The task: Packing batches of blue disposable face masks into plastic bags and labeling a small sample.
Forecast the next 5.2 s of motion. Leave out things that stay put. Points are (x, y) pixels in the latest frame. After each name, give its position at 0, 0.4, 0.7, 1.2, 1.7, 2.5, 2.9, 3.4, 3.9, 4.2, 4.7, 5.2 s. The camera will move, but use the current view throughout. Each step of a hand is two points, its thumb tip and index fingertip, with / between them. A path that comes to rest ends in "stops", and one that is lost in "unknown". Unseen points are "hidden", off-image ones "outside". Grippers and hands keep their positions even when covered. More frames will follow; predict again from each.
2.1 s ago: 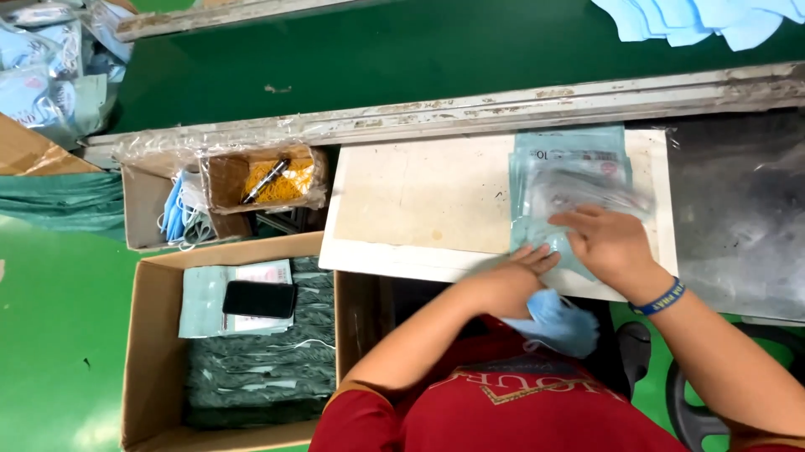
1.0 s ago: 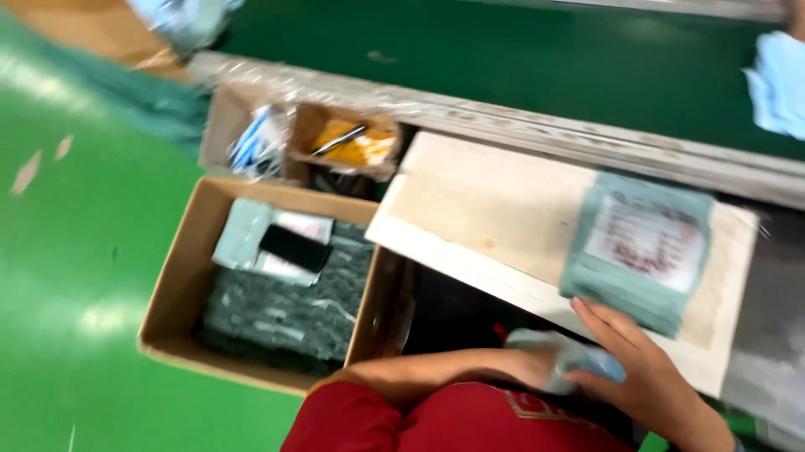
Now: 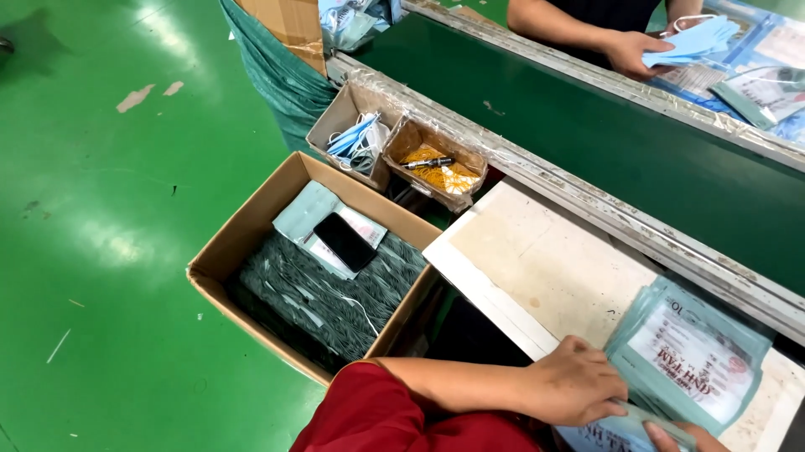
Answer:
stack of blue face masks: (604, 438) (588, 427) (581, 418) (548, 234) hidden hidden hidden hidden hidden hidden hidden hidden
printed plastic mask bag: (623, 433) (601, 422) (600, 410) (547, 221) hidden hidden hidden hidden hidden hidden hidden hidden
stack of blue face masks: hidden hidden hidden hidden outside (788, 215) (768, 200) (664, 267) (547, 301) (546, 312) (524, 383) (628, 443)
left hand: (622, 424)/(621, 396) (591, 414)/(585, 401) (582, 401)/(570, 391) (485, 228)/(491, 215) (518, 290)/(522, 274) (645, 243)/(644, 210) (754, 217)/(708, 174) (589, 282)/(615, 235) (523, 329)/(529, 269) (514, 310)/(527, 283) (531, 339)/(536, 321) (590, 436)/(616, 417)
right hand: (655, 423)/(657, 431) (647, 412)/(652, 413) (652, 404)/(657, 406) (706, 407)/(711, 390) (662, 381)/(662, 364) (740, 246)/(778, 253) (726, 235)/(742, 231) (621, 312)/(640, 263) (526, 325)/(547, 296) (532, 327)/(540, 308) (615, 376)/(610, 367) (649, 398)/(654, 398)

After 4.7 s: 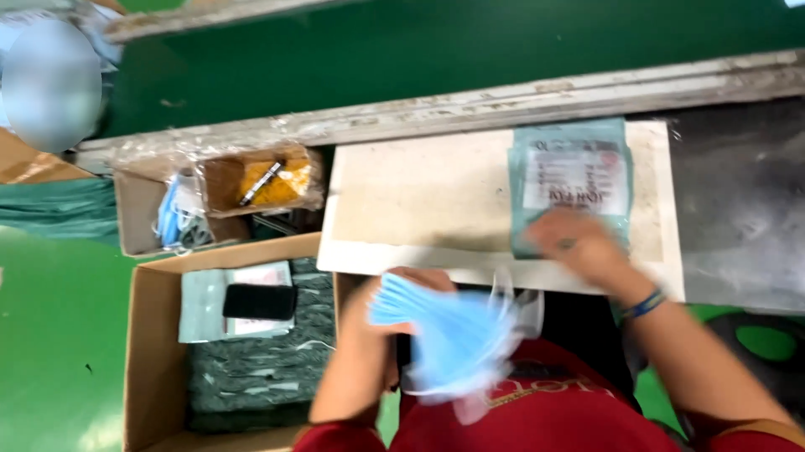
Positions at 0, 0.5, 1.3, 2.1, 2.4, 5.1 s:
stack of blue face masks: (449, 335) (569, 301) (565, 314) (553, 247) (537, 235) hidden
printed plastic mask bag: (572, 185) (572, 185) (569, 187) (580, 211) (624, 206) hidden
left hand: (453, 269)/(452, 247) (554, 301)/(565, 268) (543, 297)/(543, 293) (540, 240)/(540, 223) (530, 222)/(527, 209) (146, 77)/(141, 64)
right hand: (539, 242)/(531, 237) (579, 232)/(583, 229) (583, 219)/(590, 217) (592, 224)/(580, 206) (543, 232)/(553, 194) unknown

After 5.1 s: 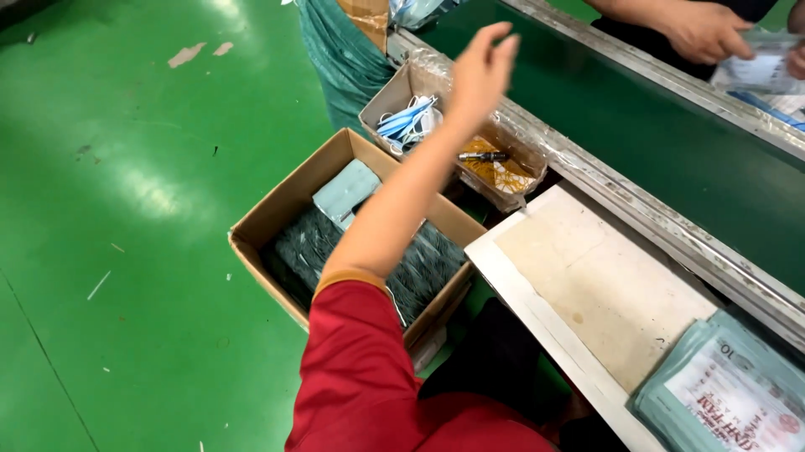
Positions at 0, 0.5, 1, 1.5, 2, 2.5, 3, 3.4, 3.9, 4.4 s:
single blue face mask: hidden (407, 97) (536, 123) (587, 258) (587, 258) (587, 258) (587, 258) (587, 268) (590, 271) (594, 271)
black marker pen: (482, 156) (482, 156) (495, 155) (507, 154) (529, 128) (657, 267) (744, 317) (677, 304) (629, 256) (633, 264)
black marker cap: hidden hidden hidden hidden hidden (596, 271) (533, 251) hidden hidden hidden
left hand: (511, 47)/(510, 35) (401, 98)/(390, 98) (509, 106)/(513, 103) (494, 152)/(493, 152) (523, 138)/(532, 129) (597, 282)/(593, 269) (529, 256)/(533, 272) (562, 254)/(576, 245) (574, 286)/(579, 262) (574, 292)/(581, 268)

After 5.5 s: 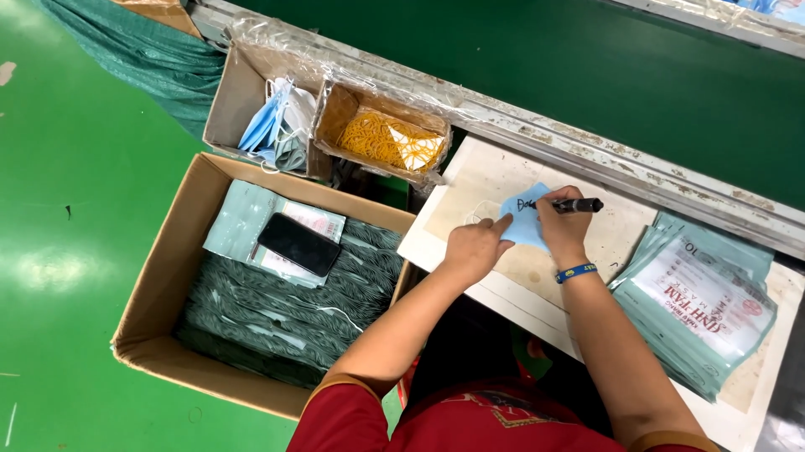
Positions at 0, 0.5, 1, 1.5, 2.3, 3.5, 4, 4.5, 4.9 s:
black marker pen: (567, 205) (571, 205) (582, 207) (552, 221) (562, 221) (576, 221) (577, 221) (566, 220) (576, 224)
right hand: (541, 199)/(547, 198) (545, 195)/(552, 197) (556, 196)/(562, 197) (525, 216)/(532, 215) (534, 218)/(540, 218) (549, 213)/(555, 217) (553, 212)/(559, 213) (539, 212)/(546, 210) (543, 220)/(548, 219)

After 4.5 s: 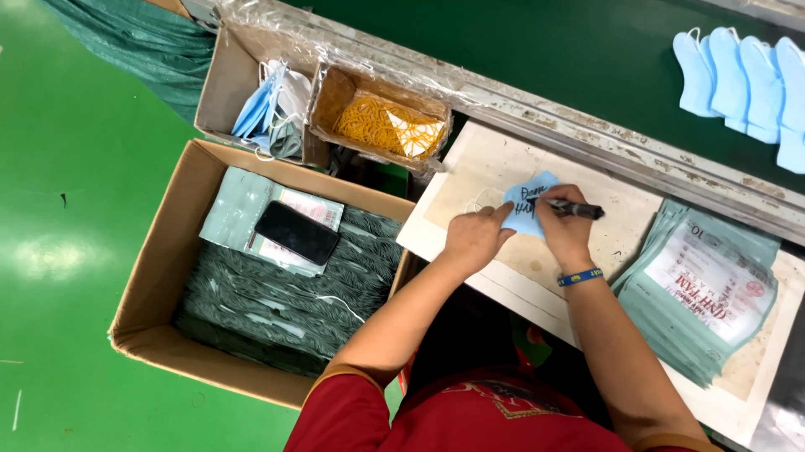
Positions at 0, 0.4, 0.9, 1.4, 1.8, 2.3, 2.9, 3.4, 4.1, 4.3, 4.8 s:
black marker pen: (567, 207) (578, 212) (588, 210) (581, 212) (585, 211) (587, 210) (590, 213) (595, 210) (603, 218) (598, 217) (608, 219)
left hand: (513, 234)/(510, 204) (513, 233)/(510, 204) (513, 233)/(516, 205) (512, 234)/(515, 206) (511, 234)/(514, 207) (511, 234)/(515, 206) (511, 233)/(514, 206) (511, 233)/(513, 207) (540, 245)/(547, 225) stops
right hand: (540, 200)/(548, 197) (544, 208)/(549, 207) (561, 202)/(567, 202) (554, 209)/(560, 209) (558, 202)/(566, 202) (560, 201)/(568, 201) (563, 205)/(570, 206) (568, 203)/(575, 207) (578, 207)/(585, 207) (572, 208)/(579, 209) (581, 206)/(589, 208)

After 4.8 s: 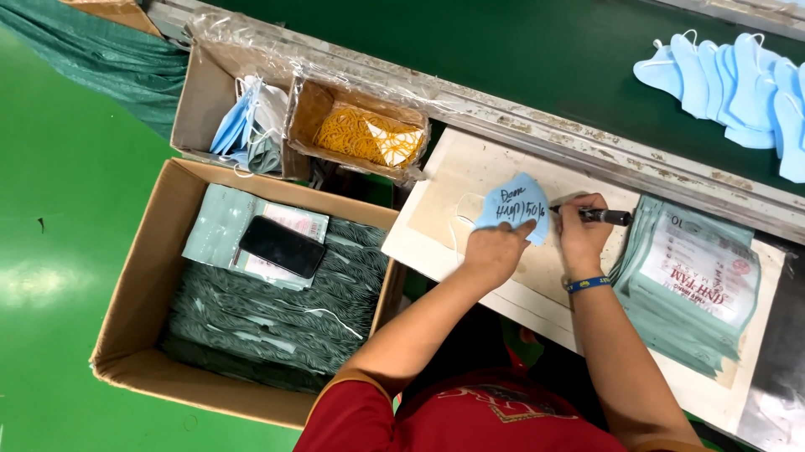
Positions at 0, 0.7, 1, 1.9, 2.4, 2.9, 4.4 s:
single blue face mask: (514, 207) (513, 206) (508, 204) (534, 236) stops
black marker pen: (591, 215) (584, 211) (596, 214) (543, 225) (540, 230) (623, 262) (328, 158)
black marker cap: hidden hidden hidden (508, 231) (509, 230) (562, 249) (338, 186)
left hand: (527, 243)/(533, 221) (527, 242)/(533, 219) (522, 239)/(527, 215) (516, 236)/(517, 227) (515, 235)/(517, 226) (564, 259)/(569, 239) (346, 179)/(320, 173)
right hand: (565, 203)/(572, 204) (559, 203)/(565, 206) (568, 202)/(575, 201) (537, 221)/(533, 216) (537, 227)/(532, 221) (616, 259)/(615, 248) (641, 253)/(598, 252)

